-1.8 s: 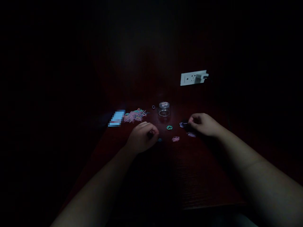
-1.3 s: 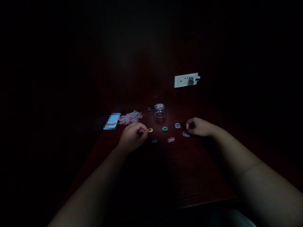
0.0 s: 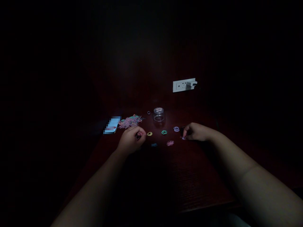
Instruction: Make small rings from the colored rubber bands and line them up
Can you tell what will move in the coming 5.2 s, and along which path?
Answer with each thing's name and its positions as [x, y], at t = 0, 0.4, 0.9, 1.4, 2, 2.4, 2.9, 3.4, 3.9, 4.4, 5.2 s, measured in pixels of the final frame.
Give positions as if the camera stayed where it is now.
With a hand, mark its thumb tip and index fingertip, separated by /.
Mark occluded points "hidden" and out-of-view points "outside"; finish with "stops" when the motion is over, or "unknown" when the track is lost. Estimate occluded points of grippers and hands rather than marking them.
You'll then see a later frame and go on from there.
pink rubber band: hidden hidden hidden hidden hidden hidden [127, 128] [132, 128] [160, 136] [161, 136] [162, 139]
left hand: [144, 134]/[144, 136] [137, 131]/[139, 131] [128, 136]/[128, 129] [129, 134]/[131, 129] [126, 129]/[128, 128] [126, 129]/[128, 128] [128, 128]/[126, 131] [133, 128]/[131, 129] [159, 137]/[158, 137] [159, 137]/[158, 138] [160, 139]/[159, 140]
right hand: [185, 140]/[184, 139] [184, 137]/[184, 137] [177, 127]/[182, 130] [172, 129]/[181, 133] [173, 128]/[179, 133] [173, 128]/[180, 133] [172, 129]/[180, 133] [172, 130]/[176, 134] [162, 137]/[161, 138] [165, 138]/[165, 139] [163, 139]/[165, 142]

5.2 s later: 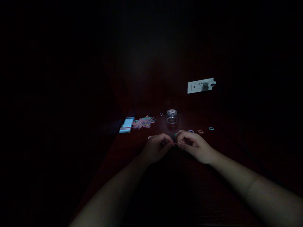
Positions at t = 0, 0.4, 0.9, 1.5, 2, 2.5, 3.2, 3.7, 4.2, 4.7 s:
pink rubber band: [176, 144] [179, 142] [179, 136] [175, 144] stops
thin pale pink rubber band: hidden [168, 139] [142, 131] stops
left hand: [174, 144]/[173, 144] [166, 139]/[166, 140] [141, 131]/[141, 131] [174, 148]/[177, 141] [174, 146]/[175, 144] [172, 149]/[172, 148] [172, 147]/[171, 147] [172, 148]/[170, 146] [171, 145]/[174, 145] [173, 146]/[173, 145]
right hand: [178, 144]/[179, 147] [180, 140]/[182, 143] [179, 137]/[181, 137] [176, 144]/[176, 145] [176, 147]/[177, 147] [177, 146]/[178, 146] [176, 148]/[179, 149] [176, 146]/[179, 149] [176, 146]/[178, 147] [177, 145]/[176, 147]

